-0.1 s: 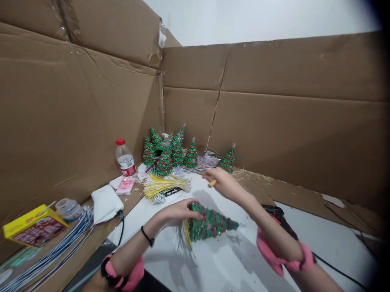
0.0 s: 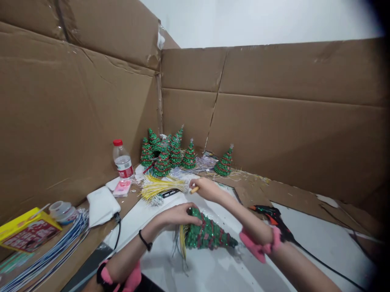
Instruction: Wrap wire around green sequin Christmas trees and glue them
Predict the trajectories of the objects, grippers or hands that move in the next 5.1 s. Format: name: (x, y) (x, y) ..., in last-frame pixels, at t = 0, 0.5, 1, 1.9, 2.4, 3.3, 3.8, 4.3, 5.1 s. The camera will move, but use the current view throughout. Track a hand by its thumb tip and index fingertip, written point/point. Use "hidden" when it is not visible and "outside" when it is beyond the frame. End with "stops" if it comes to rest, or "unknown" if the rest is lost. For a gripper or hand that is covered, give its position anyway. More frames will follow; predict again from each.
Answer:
wooden-handled awl: (194, 190) (180, 192) (181, 191) (257, 232) (267, 194) (345, 244) (315, 239) (307, 227) outside
single yellow wire strand: hidden hidden hidden (227, 225) (250, 183) (268, 206) (251, 227) (257, 198) (295, 194)
left hand: (202, 222)/(202, 213) (193, 211)/(193, 212) (178, 186)/(180, 180) (177, 185)/(182, 177) (245, 190)/(249, 182) (263, 205)/(259, 231) (264, 206)/(266, 225) (261, 206)/(256, 223) (257, 201)/(255, 218)
right hand: (196, 187)/(191, 188) (185, 185)/(184, 184) (188, 187)/(186, 187) (263, 230)/(262, 235) (258, 187)/(256, 192) (283, 206)/(274, 207) (270, 199)/(267, 209) (263, 194)/(256, 197) (331, 192)/(343, 183)

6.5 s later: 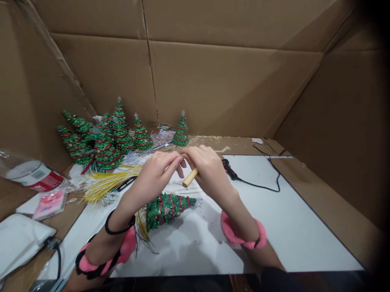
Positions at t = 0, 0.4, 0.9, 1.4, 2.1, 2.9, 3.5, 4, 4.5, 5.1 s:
green sequin Christmas tree with trailing wires: (166, 208) (166, 208) (166, 208) (166, 208) (153, 224) (171, 220) (171, 218) (170, 217) (170, 215) (175, 214)
wooden-handled awl: (191, 177) (194, 176) (185, 188) (225, 174) (235, 177) (196, 212) (187, 209) (184, 212) (184, 211) (189, 216)
single yellow wire strand: (185, 156) (183, 156) (225, 151) (261, 155) (225, 161) hidden hidden hidden hidden hidden
left hand: (183, 158)/(183, 172) (181, 152)/(177, 165) (173, 153)/(167, 174) (160, 241)/(163, 238) (149, 201)/(149, 190) (165, 225)/(155, 238) (163, 222)/(161, 224) (162, 223)/(169, 235) (161, 219)/(165, 226) (167, 213)/(173, 224)
right hand: (185, 157)/(180, 158) (186, 153)/(186, 163) (179, 160)/(178, 165) (222, 150)/(215, 156) (233, 158)/(228, 167) (195, 213)/(191, 215) (187, 211)/(185, 213) (182, 211)/(181, 213) (189, 213)/(179, 205) (195, 217)/(179, 197)

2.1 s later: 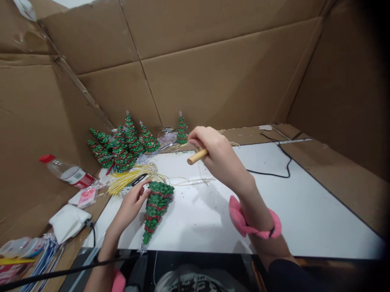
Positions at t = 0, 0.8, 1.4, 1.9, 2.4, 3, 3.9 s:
green sequin Christmas tree with trailing wires: (156, 208) (170, 204) (172, 204) (171, 203) (171, 202) (175, 201) (179, 201)
wooden-handled awl: (198, 156) (188, 195) (183, 195) (179, 197) (180, 196) (184, 200) (192, 201)
single yellow wire strand: (188, 144) hidden hidden hidden hidden hidden (186, 199)
left hand: (150, 189)/(152, 182) (163, 207)/(156, 217) (162, 205)/(163, 208) (160, 205)/(167, 215) (160, 202)/(164, 209) (164, 198)/(170, 207) (168, 197)/(170, 210)
right hand: (195, 141)/(191, 148) (187, 196)/(184, 198) (182, 196)/(181, 198) (179, 196)/(178, 198) (185, 198)/(176, 192) (189, 201)/(175, 185) (195, 199)/(185, 197)

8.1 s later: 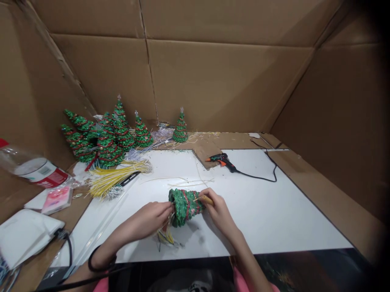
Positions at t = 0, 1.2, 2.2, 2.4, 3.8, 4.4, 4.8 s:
green sequin Christmas tree with trailing wires: (185, 206) (185, 206) (191, 206) (191, 205) (190, 204) (193, 198) (199, 192)
wooden-handled awl: (206, 200) (208, 204) (221, 163) (223, 163) (212, 175) hidden hidden
black and orange glue gun: (222, 160) (222, 160) (218, 158) (219, 158) (202, 169) (206, 182) (214, 175)
left hand: (173, 208)/(172, 222) (175, 211)/(180, 214) (177, 209)/(180, 218) (177, 209)/(178, 217) (180, 206)/(175, 215) (187, 195)/(180, 201) (192, 190)/(187, 195)
right hand: (205, 200)/(200, 200) (198, 198)/(198, 198) (218, 162)/(225, 162) (221, 163)/(226, 161) (206, 174)/(202, 173) (204, 192)/(202, 186) (208, 182)/(207, 179)

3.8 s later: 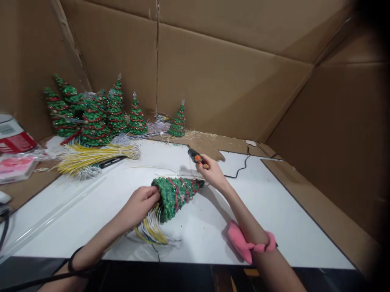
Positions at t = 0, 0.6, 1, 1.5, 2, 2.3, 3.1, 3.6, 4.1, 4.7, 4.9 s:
green sequin Christmas tree with trailing wires: (175, 195) (180, 187) (188, 181) (189, 182) (189, 183) (189, 185) (190, 185) (191, 185) (193, 184) stops
wooden-handled awl: (205, 166) hidden hidden hidden hidden hidden hidden hidden (223, 165) stops
black and orange glue gun: (196, 157) (198, 167) (209, 160) (209, 161) (209, 164) (211, 163) (218, 163) (221, 162) (218, 154) (214, 156) (213, 157)
left hand: (163, 194)/(156, 204) (174, 184)/(165, 190) (181, 180)/(174, 184) (178, 180)/(173, 188) (180, 184)/(175, 190) (181, 185)/(175, 192) (181, 184)/(176, 192) (181, 184)/(175, 191) (180, 179)/(173, 188) (184, 172)/(179, 181) (182, 170)/(177, 179)
right hand: (198, 165)/(194, 163) (194, 180)/(192, 175) (200, 170)/(199, 168) (200, 171)/(200, 167) (200, 172)/(199, 168) (199, 173)/(202, 171) (202, 172)/(204, 171) (203, 172)/(207, 170) (215, 161)/(215, 158) (214, 163)/(212, 159) (212, 164)/(212, 158)

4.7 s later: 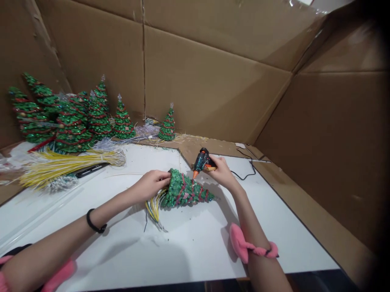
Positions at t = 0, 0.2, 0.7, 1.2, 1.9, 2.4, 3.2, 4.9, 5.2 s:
wooden-handled awl: (211, 169) (210, 169) (210, 170) (212, 169) (213, 168) (212, 168) (210, 166) hidden (47, 57)
black and orange glue gun: (202, 161) (202, 162) (201, 164) (202, 165) (203, 164) (203, 164) (201, 158) (214, 168) (214, 168)

